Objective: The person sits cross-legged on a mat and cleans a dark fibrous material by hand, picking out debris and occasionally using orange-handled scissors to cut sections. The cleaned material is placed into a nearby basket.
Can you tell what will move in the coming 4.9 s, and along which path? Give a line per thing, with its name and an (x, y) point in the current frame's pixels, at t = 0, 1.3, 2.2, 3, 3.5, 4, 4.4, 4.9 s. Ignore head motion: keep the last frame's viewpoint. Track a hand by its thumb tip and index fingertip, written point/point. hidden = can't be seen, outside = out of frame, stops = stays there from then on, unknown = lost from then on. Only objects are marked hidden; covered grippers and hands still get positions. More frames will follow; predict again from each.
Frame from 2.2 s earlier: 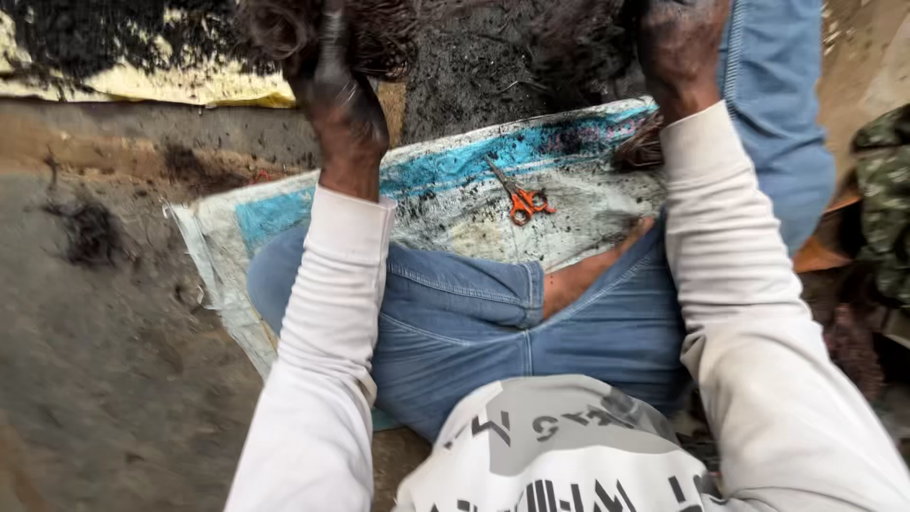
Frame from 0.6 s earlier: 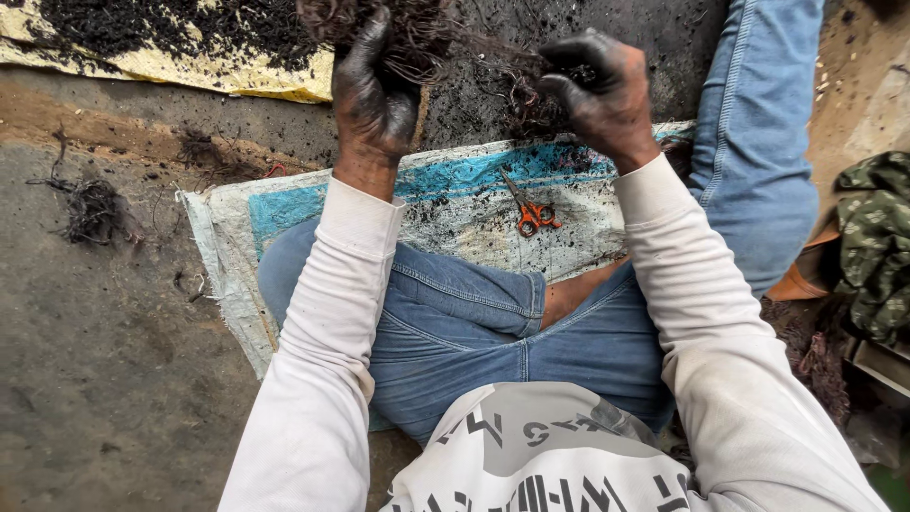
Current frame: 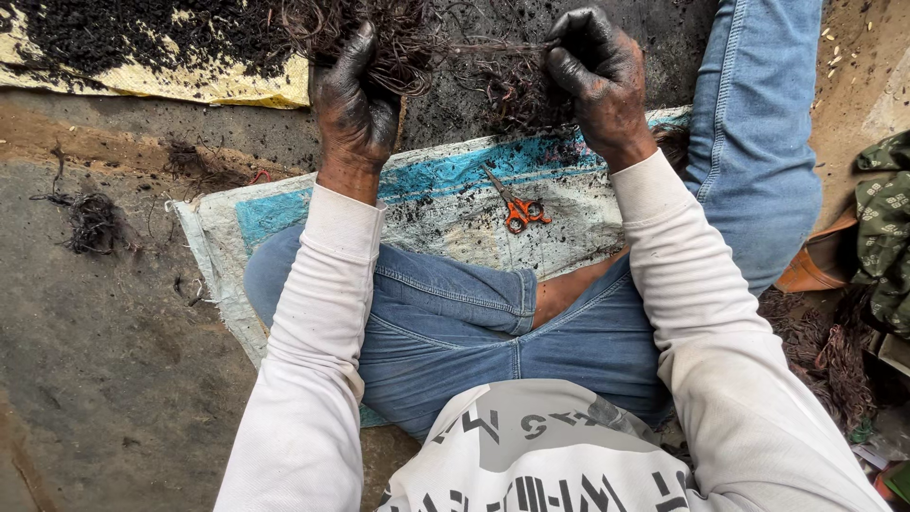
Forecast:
tangled bundle of dark fibers: (363, 34) (371, 46) (373, 64) (399, 70) (398, 74) (376, 73) (372, 76) (450, 83)
left hand: (362, 39)/(350, 10) (367, 41)/(358, 12) (337, 40)/(344, 29) (361, 51)/(367, 38) (359, 52)/(366, 41) (361, 53)/(365, 51) (351, 68)/(339, 37) (487, 112)/(447, 56)
right hand: (549, 54)/(553, 41) (541, 49)/(529, 68) (565, 47)/(586, 37) (478, 81)/(483, 57) (467, 89)/(472, 72) (475, 102)/(474, 95) (487, 99)/(484, 91) (482, 88)/(480, 75)

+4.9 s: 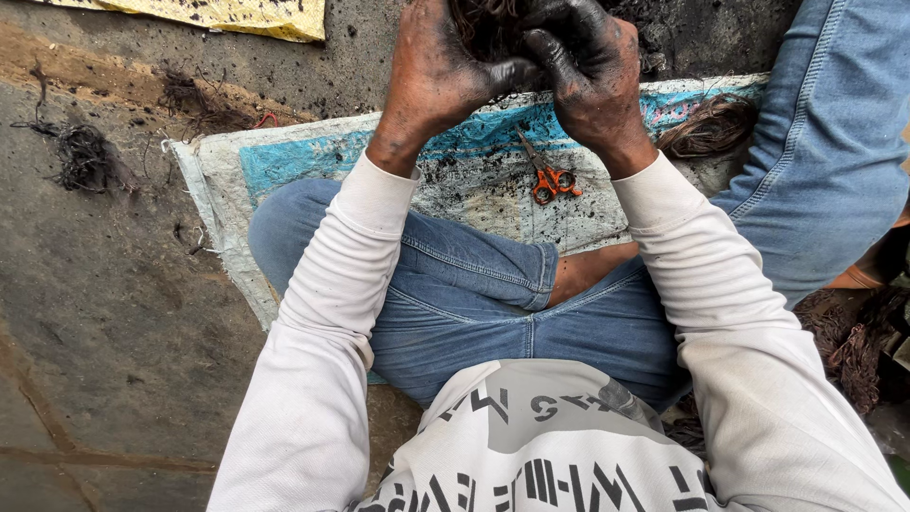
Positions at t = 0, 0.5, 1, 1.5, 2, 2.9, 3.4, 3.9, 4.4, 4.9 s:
tangled bundle of dark fibers: (491, 26) (498, 29) (508, 36) (504, 39) (516, 35) (516, 36) (533, 40) (531, 35) (505, 28) (516, 33)
left hand: (528, 65)/outside (512, 43)/outside (521, 44)/outside (512, 47)/outside (529, 56)/outside (528, 59)/outside (525, 62)/outside (524, 51)/outside (530, 48)/outside (533, 53)/(508, 3)
right hand: (529, 35)/(528, 18) (554, 29)/(540, 10) (571, 29)/(557, 6) (565, 25)/(571, 9) (584, 14)/(583, 1) (568, 32)/(580, 12) (609, 10)/(611, 5) (604, 15)/(596, 12) (545, 30)/(555, 13) (557, 35)/(567, 20)

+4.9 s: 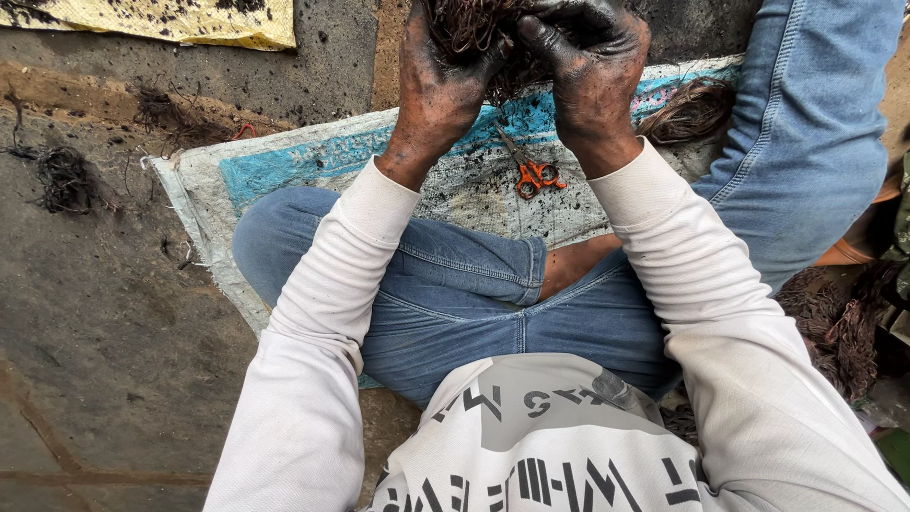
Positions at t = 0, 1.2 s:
right hand: (527, 28)/(536, 12) (546, 17)/(551, 5)

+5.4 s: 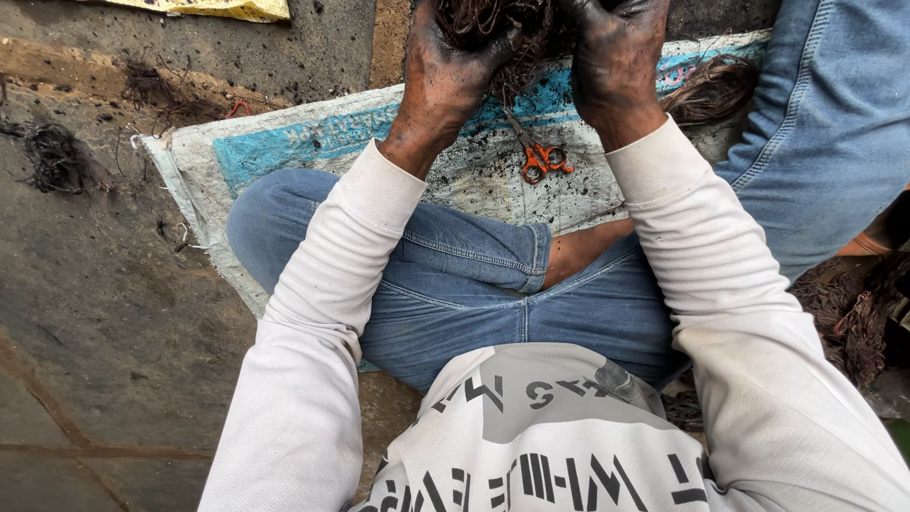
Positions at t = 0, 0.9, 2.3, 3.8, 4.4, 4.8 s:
tangled bundle of dark fibers: (495, 26) (488, 26) (502, 22) (476, 34) (508, 0) outside
left hand: (516, 44)/outside (508, 35)/outside (502, 28)/outside (444, 2)/outside outside outside

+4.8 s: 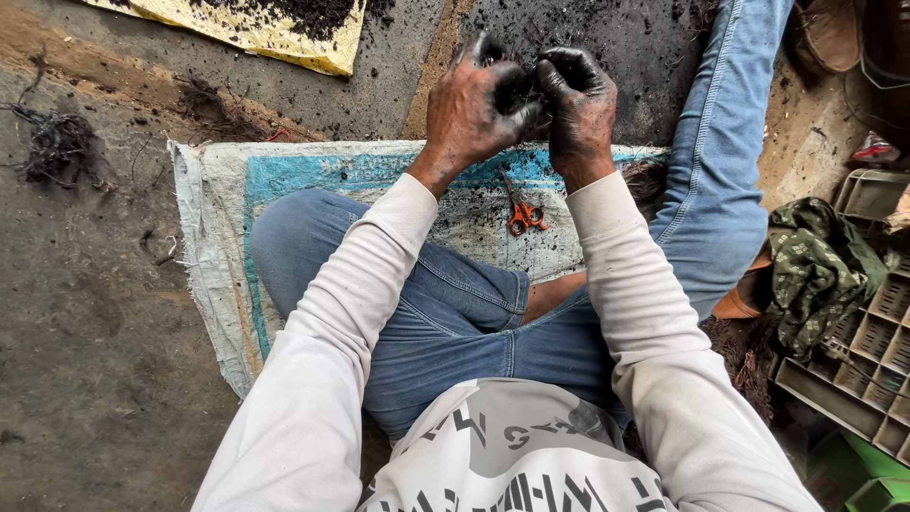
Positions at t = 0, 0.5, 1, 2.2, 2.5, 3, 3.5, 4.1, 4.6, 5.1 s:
tangled bundle of dark fibers: (520, 94) (514, 94) (511, 97) (515, 97) (520, 98) (528, 100) (532, 99) (474, 98) (446, 54) (462, 42)
orange-handled scissors: (520, 210) (520, 210) (515, 209) (529, 172) (528, 165) (531, 162) (533, 158) (549, 191) (523, 208) (528, 208)
left hand: (524, 101)/(515, 72) (496, 92)/(495, 81) (479, 85)/(477, 61) (488, 95)/(493, 83) (487, 107)/(500, 90) (496, 117)/(514, 105) (495, 117)/(517, 107) (464, 76)/(458, 68) (443, 53)/outside (444, 43)/outside
right hand: (544, 67)/(546, 58) (536, 132)/(542, 132) (516, 224)/(529, 205) (526, 182)/(524, 151) (524, 175)/(527, 144) (526, 173)/(525, 142) (547, 157)/(547, 133) (550, 200)/(545, 179) (537, 205)/(534, 184) (492, 64)/(518, 20)

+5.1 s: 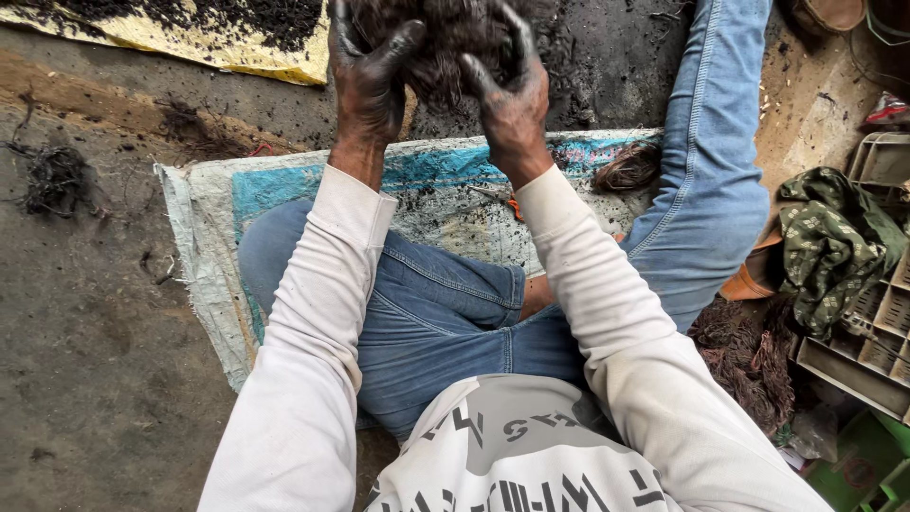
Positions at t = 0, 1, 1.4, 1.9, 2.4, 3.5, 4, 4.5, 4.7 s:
tangled bundle of dark fibers: (434, 40) (355, 25) (350, 23) (363, 11) (407, 16) (427, 27) (448, 41) (437, 44) (441, 45)
left hand: (414, 42)/outside (373, 49)/outside (390, 32)/outside (404, 12)/outside (449, 39)/outside (469, 42)/(449, 15) (476, 56)/(434, 24) (471, 55)/(423, 22) (472, 55)/(424, 18)
right hand: (465, 59)/(488, 12) (455, 29)/outside (476, 47)/(488, 6) (480, 82)/(465, 26) (450, 49)/(449, 26) (471, 49)/(488, 9) (489, 41)/(487, 20) (494, 40)/(489, 9) (481, 44)/(485, 24)

